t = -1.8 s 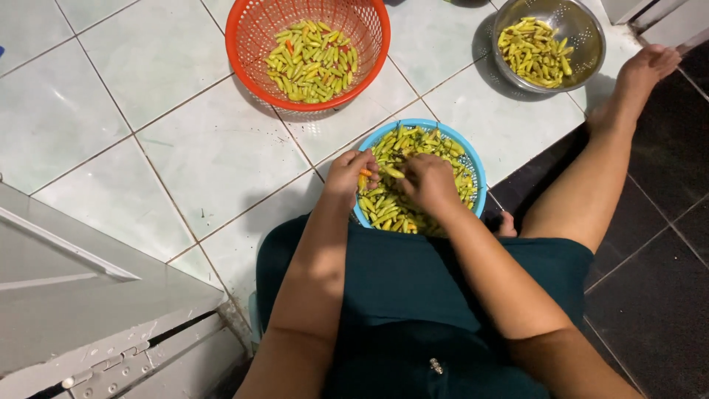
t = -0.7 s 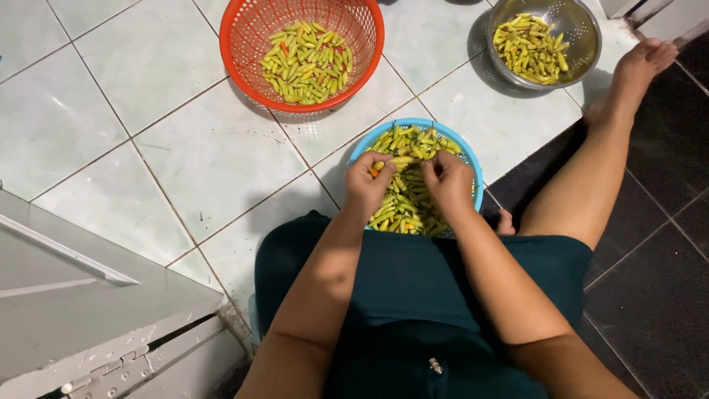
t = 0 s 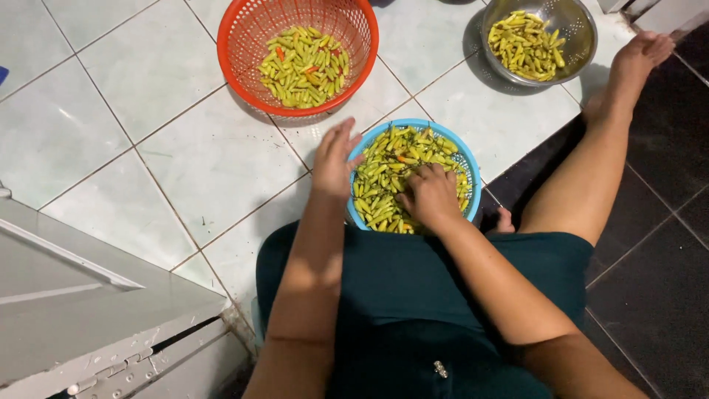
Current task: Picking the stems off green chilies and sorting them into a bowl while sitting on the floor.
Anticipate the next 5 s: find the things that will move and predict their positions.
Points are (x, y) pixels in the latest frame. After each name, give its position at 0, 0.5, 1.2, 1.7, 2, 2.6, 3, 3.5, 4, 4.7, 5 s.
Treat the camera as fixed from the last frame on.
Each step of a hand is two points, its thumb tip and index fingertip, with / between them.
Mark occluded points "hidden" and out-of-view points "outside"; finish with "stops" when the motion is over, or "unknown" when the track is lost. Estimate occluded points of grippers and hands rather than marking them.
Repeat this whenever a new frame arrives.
handful of green chilies: hidden (395, 185) (374, 170) (386, 185) (388, 187) (365, 175) (359, 173) (390, 190) (369, 166) (397, 193) (397, 191)
left hand: (345, 123)/(348, 120) (402, 186)/(402, 184) (370, 166)/(371, 161) (391, 181)/(389, 182) (392, 186)/(390, 186) (381, 174)/(378, 173) (356, 164)/(356, 157) (402, 178)/(404, 171) (353, 153)/(368, 144) (406, 184)/(409, 182) (405, 186)/(406, 182)
right hand: (401, 197)/(411, 188) (411, 190)/(415, 190) (397, 218)/(396, 204) (404, 195)/(411, 187) (406, 194)/(412, 185) (429, 184)/(431, 173) (393, 201)/(393, 197) (404, 184)/(411, 177) (426, 191)/(435, 182) (423, 185)/(426, 187) (425, 178)/(427, 181)

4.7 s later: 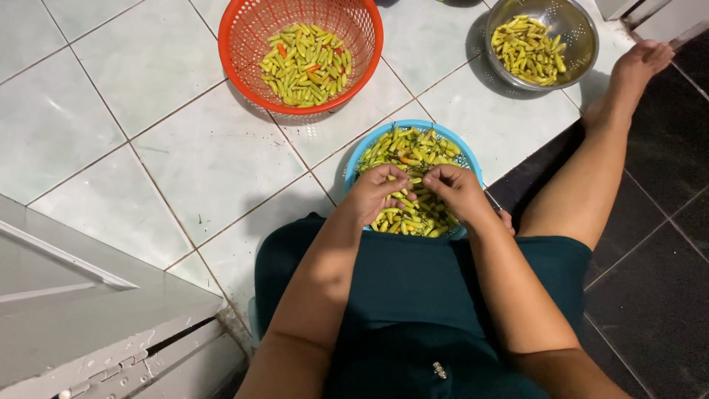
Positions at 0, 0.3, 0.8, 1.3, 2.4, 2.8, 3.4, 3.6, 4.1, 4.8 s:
handful of green chilies: (397, 191) (397, 188) (367, 168) (389, 194) (385, 181) (371, 176) (390, 200) (389, 198) (332, 103) hidden
left hand: (406, 181)/(408, 179) (404, 184)/(405, 179) (360, 152)/(365, 148) (400, 178)/(403, 179) (397, 175)/(398, 175) (372, 157)/(378, 152) (403, 183)/(402, 191) (400, 183)/(398, 190) (316, 80)/(322, 77) (367, 154)/(370, 146)
right hand: (423, 182)/(426, 184) (425, 176)/(427, 178) (392, 209)/(394, 202) (407, 190)/(412, 180) (432, 162)/(436, 168) (413, 212)/(415, 204) (414, 195)/(423, 195) (414, 191)/(423, 195) (428, 199)/(430, 194) (417, 178)/(422, 170)

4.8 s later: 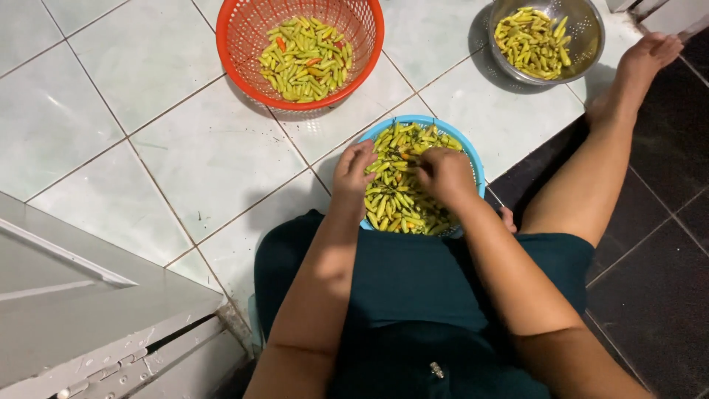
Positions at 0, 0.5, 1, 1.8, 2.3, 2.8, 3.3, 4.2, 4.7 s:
plump green chili: (420, 162) (410, 175) (409, 183) hidden hidden hidden hidden hidden hidden
small yellow-green chili: hidden hidden hidden hidden (411, 170) (410, 181) (383, 170) (349, 165) hidden
slender yellow-green chili: hidden hidden hidden hidden hidden hidden hidden (424, 166) (409, 170)
left hand: (367, 149)/(370, 141) (411, 185)/(408, 171) (418, 192)/(404, 143) (394, 168)/(395, 163) (405, 179)/(403, 176) (413, 183)/(414, 180) (393, 174)/(392, 169) (336, 141)/(353, 148) (405, 172)/(404, 161)
right hand: (417, 173)/(423, 165) (417, 171)/(416, 174) (415, 177)/(416, 173) (414, 183)/(413, 177) (427, 176)/(427, 174) (422, 175)/(426, 178) (413, 187)/(412, 169) (414, 180)/(418, 169) (408, 166)/(407, 172)

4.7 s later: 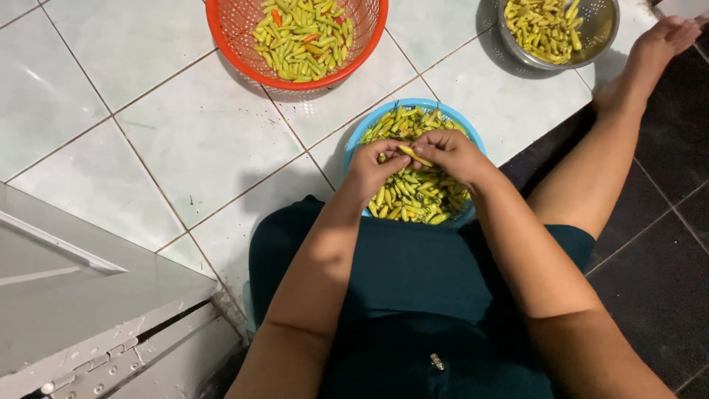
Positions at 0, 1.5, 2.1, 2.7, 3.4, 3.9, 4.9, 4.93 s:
blue plastic basket of chilies: (415, 164) (415, 164) (415, 164) (420, 163) (458, 149) stops
long pale yellow chili: hidden hidden hidden (456, 161) (498, 144) (498, 144) (430, 157) (430, 156)
left hand: (410, 157)/(409, 146) (378, 142)/(379, 145) (375, 167)/(373, 166) (358, 168)/(349, 176) (410, 182)/(380, 178) (389, 194)/(379, 190) (436, 162)/(426, 162) (435, 163)/(425, 162)
right hand: (414, 150)/(413, 156) (415, 175)/(417, 161) (386, 204)/(399, 194) (461, 175)/(465, 172) (514, 155)/(511, 161) (515, 153)/(513, 159) (439, 149)/(451, 156) (438, 149)/(450, 157)

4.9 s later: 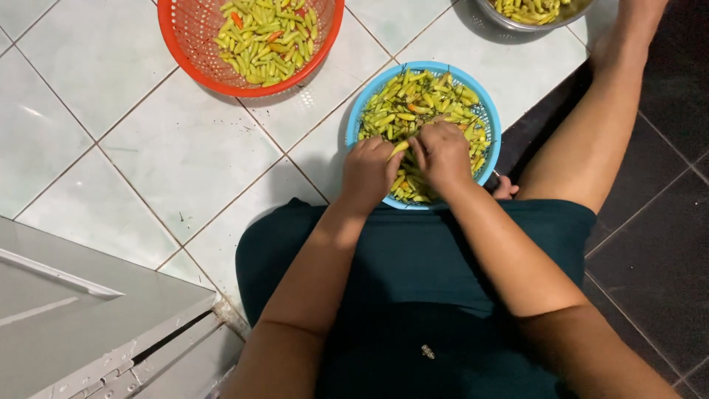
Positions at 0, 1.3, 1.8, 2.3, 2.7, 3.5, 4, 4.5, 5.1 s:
long pale yellow chili: (400, 147) (361, 127) (381, 149) (383, 153) (386, 153) hidden hidden hidden hidden
handful of yellow-green chilies: hidden hidden hidden hidden hidden (358, 136) (370, 151) (376, 150) (354, 145)
left hand: (404, 154)/(394, 154) (365, 134)/(372, 121) (394, 150)/(395, 154) (396, 155)/(397, 152) (395, 151)/(396, 154) (362, 141)/(361, 135) (384, 145)/(385, 143) (390, 150)/(387, 151) (365, 134)/(363, 138)
right hand: (408, 139)/(421, 145) (407, 145)/(412, 142) (402, 150)/(408, 147) (415, 150)/(420, 152) (415, 145)/(417, 150) (391, 163)/(390, 157) (398, 157)/(401, 149) (406, 157)/(409, 156) (414, 142)/(417, 141)

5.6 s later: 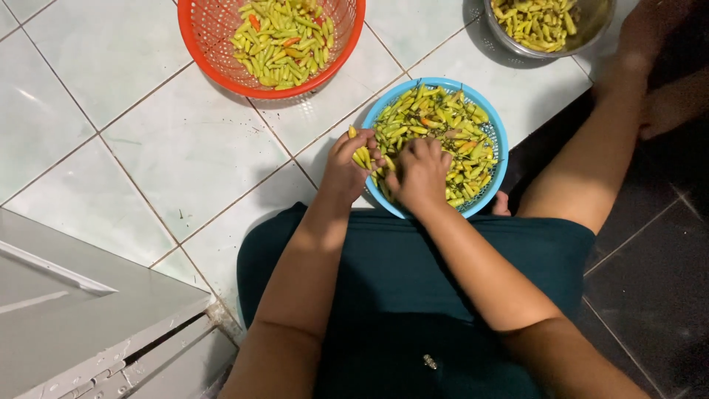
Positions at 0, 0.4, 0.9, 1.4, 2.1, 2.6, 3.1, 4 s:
handful of yellow-green chilies: (361, 152) (363, 155) (368, 159) (390, 172) (376, 160) (378, 160) (383, 164) (374, 161)
left hand: (364, 134)/(371, 132) (368, 133)/(373, 137) (381, 140)/(380, 140) (406, 165)/(405, 168) (385, 149)/(387, 145) (394, 153)/(393, 152) (402, 160)/(399, 160) (389, 149)/(389, 146)
right hand: (390, 174)/(400, 165) (395, 175)/(402, 169) (414, 165)/(415, 154) (416, 155)/(422, 158) (397, 188)/(401, 183) (410, 166)/(414, 161) (410, 166)/(412, 163) (445, 162)/(447, 153)

